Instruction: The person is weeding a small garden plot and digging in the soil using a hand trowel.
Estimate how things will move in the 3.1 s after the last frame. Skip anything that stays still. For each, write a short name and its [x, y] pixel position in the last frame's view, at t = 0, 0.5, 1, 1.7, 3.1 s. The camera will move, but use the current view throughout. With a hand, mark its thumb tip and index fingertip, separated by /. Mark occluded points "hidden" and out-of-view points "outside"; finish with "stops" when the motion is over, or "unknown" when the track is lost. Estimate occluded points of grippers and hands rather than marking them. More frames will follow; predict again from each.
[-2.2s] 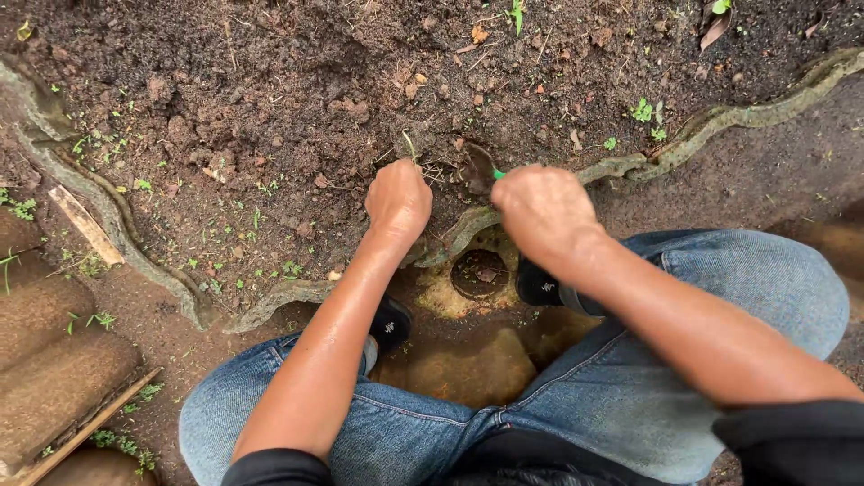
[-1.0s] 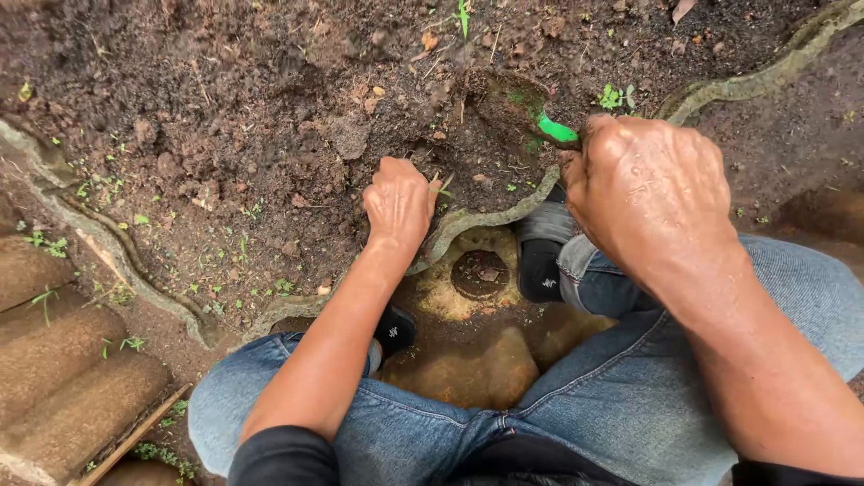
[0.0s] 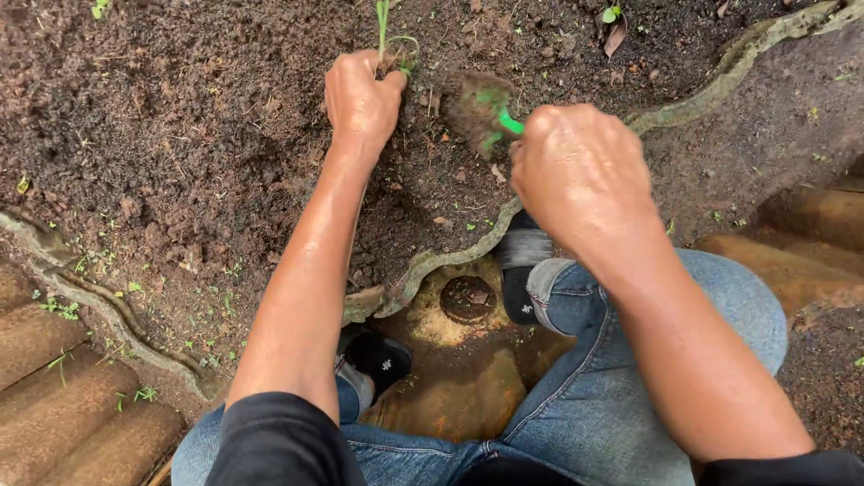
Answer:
green hand trowel: [497, 116] [437, 122] [562, 30] [567, 19] [567, 16]
bunch of grassy weeds: [391, 49] [351, 52] [316, 88] [502, 136] [507, 139]
left hand: [400, 79]/[393, 73] [357, 85]/[361, 78] [348, 117]/[349, 101] [495, 146]/[492, 135] [494, 139]/[496, 129]
right hand: [528, 139]/[548, 150] [479, 143]/[491, 152] [577, 65]/[608, 72] [579, 55]/[609, 74] [576, 53]/[599, 54]

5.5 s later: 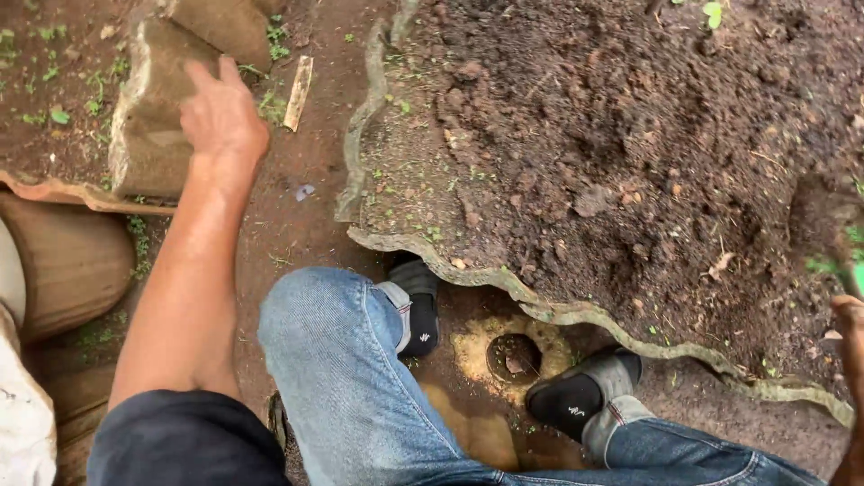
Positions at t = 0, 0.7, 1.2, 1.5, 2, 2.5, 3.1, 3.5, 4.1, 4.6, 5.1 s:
green hand trowel: [844, 263] [595, 211] [553, 185] [535, 173] [535, 126] [591, 88] [574, 153] [519, 130] [541, 110] [580, 169] [545, 170]
left hand: [252, 109]/[238, 86] [431, 62]/[432, 18] [380, 38]/[374, 14] [408, 34]/[402, 17] [414, 34]/[408, 19] [409, 25]/[406, 14] [388, 23]/[387, 6] [383, 29]/[380, 14] [389, 29]/[385, 14] [379, 15]/outside [399, 32]/[397, 17]
right hand: [847, 308]/[834, 308] [621, 252]/[625, 244] [543, 180]/[542, 186] [537, 191]/[538, 208] [547, 150]/[529, 158] [587, 116]/[566, 126] [592, 170]/[592, 183] [523, 136]/[523, 148] [535, 136]/[518, 145] [579, 196]/[583, 204] [556, 181]/[555, 192]

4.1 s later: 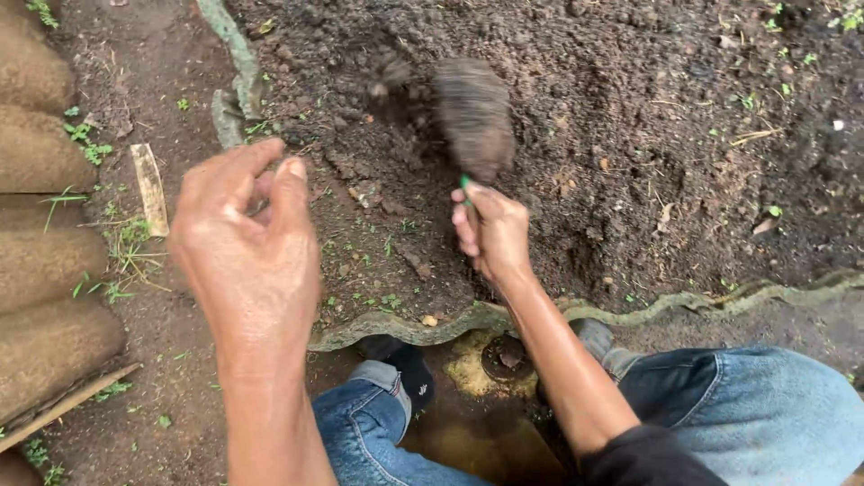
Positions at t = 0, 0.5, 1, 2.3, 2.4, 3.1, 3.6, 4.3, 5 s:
green hand trowel: [470, 155] [510, 190] [472, 194] hidden hidden [515, 160] [478, 152] [441, 145] [579, 169]
left hand: [294, 167]/[277, 143] [282, 164]/[266, 136] [313, 169]/[298, 143] [281, 186]/[261, 159] [290, 178]/[269, 151] [304, 167]/[291, 142] [304, 185]/[285, 160] [320, 161]/[303, 136] [323, 162]/[309, 137]
right hand: [472, 187]/[455, 198] [518, 220]/[523, 225] [487, 204]/[488, 214] [439, 130]/[447, 130] [425, 124]/[431, 128] [511, 189]/[491, 191] [445, 162]/[456, 157] [455, 162]/[459, 172] [580, 191]/[556, 198]

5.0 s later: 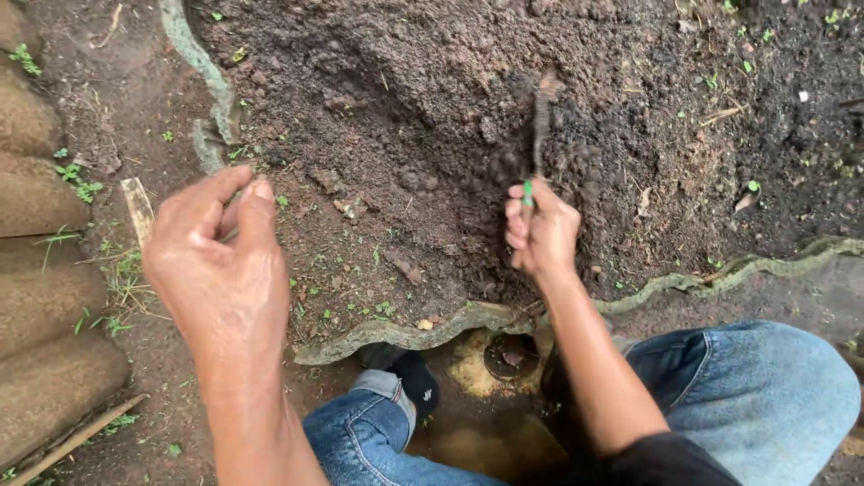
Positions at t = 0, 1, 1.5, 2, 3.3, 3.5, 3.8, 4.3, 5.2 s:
green hand trowel: [535, 162] [475, 189] [449, 201] hidden [426, 173] [468, 203] [469, 246] [421, 232] [407, 128]
left hand: [258, 189]/[241, 167] [244, 186]/[225, 163] [213, 214]/[196, 192] [218, 208]/[199, 185] [287, 174]/[272, 150] [309, 173]/[309, 159] [274, 192]/[257, 158] [180, 280]/[141, 248] [206, 219]/[178, 191]
right hand: [538, 184]/[517, 193] [419, 194]/[425, 197] [483, 218]/[496, 234] [394, 184]/[402, 195] [444, 196]/[459, 202] [504, 249]/[506, 242] [513, 280]/[512, 266] [449, 241]/[458, 246] [417, 156]/[409, 170]

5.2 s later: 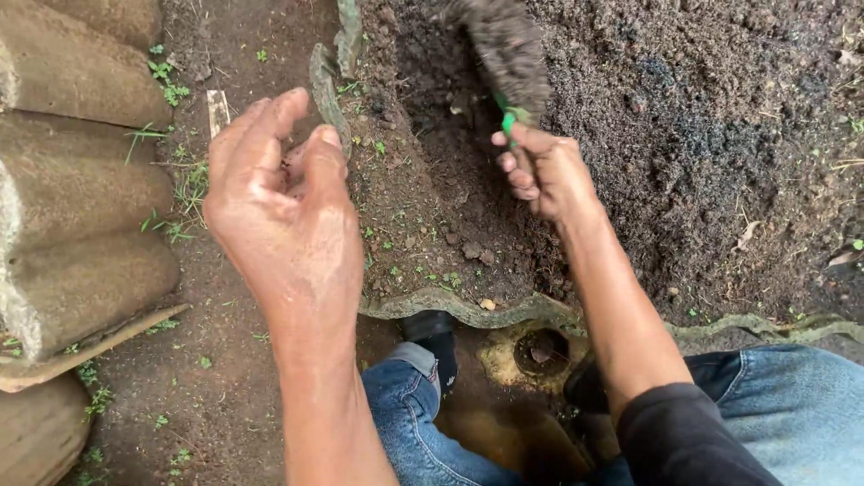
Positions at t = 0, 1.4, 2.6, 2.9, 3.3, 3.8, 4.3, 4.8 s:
green hand trowel: [510, 97] [538, 96] [485, 112] [531, 72] [548, 271] [491, 255] [480, 203] [445, 247]
left hand: [326, 137]/[308, 100] [463, 149]/[454, 176] [217, 168]/[223, 159] [275, 151]/[271, 133] [228, 142]/[228, 122] [238, 121]/[249, 113] [230, 115]/[245, 111] [236, 112]/[253, 110]
right hand: [512, 130]/[498, 143] [582, 117]/[587, 158] [492, 155]/[483, 163] [526, 110]/[514, 121] [594, 277]/[587, 279] [520, 264]/[523, 252] [514, 227]/[512, 224] [475, 260]/[477, 249]

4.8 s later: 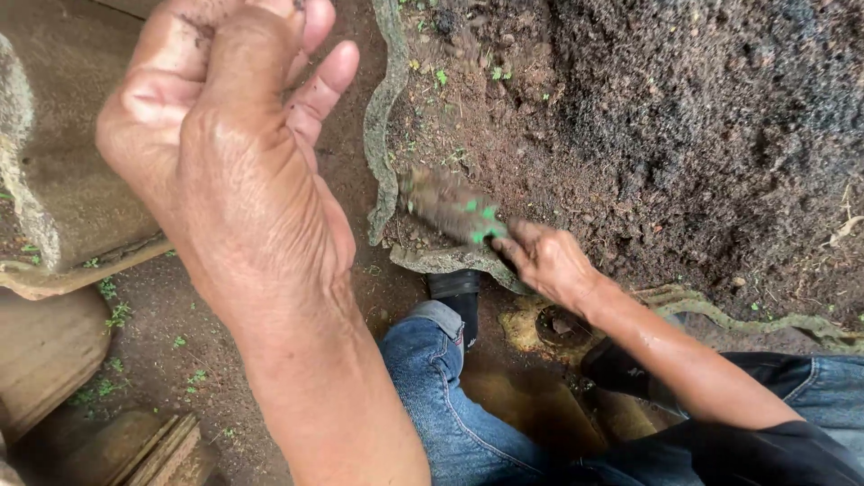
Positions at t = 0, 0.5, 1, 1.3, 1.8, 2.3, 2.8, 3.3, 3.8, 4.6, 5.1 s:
green hand trowel: [470, 219] [472, 224] [476, 144] [465, 174] [466, 100] [489, 74] [450, 44] [484, 50] [546, 84] [431, 189] [447, 101]
left hand: outside [284, 10]/outside outside outside [277, 6]/outside outside outside [292, 1]/outside [254, 9]/[274, 6] [285, 1]/outside [285, 2]/outside
right hand: [502, 237]/[504, 226] [517, 242]/[523, 241] [491, 184]/[495, 175] [491, 201]/[502, 203] [472, 146]/[455, 166] [499, 122]/[499, 133] [430, 75]/[421, 106] [475, 88]/[469, 104] [541, 126]/[531, 135] [442, 232]/[449, 212] [457, 150]/[463, 141]

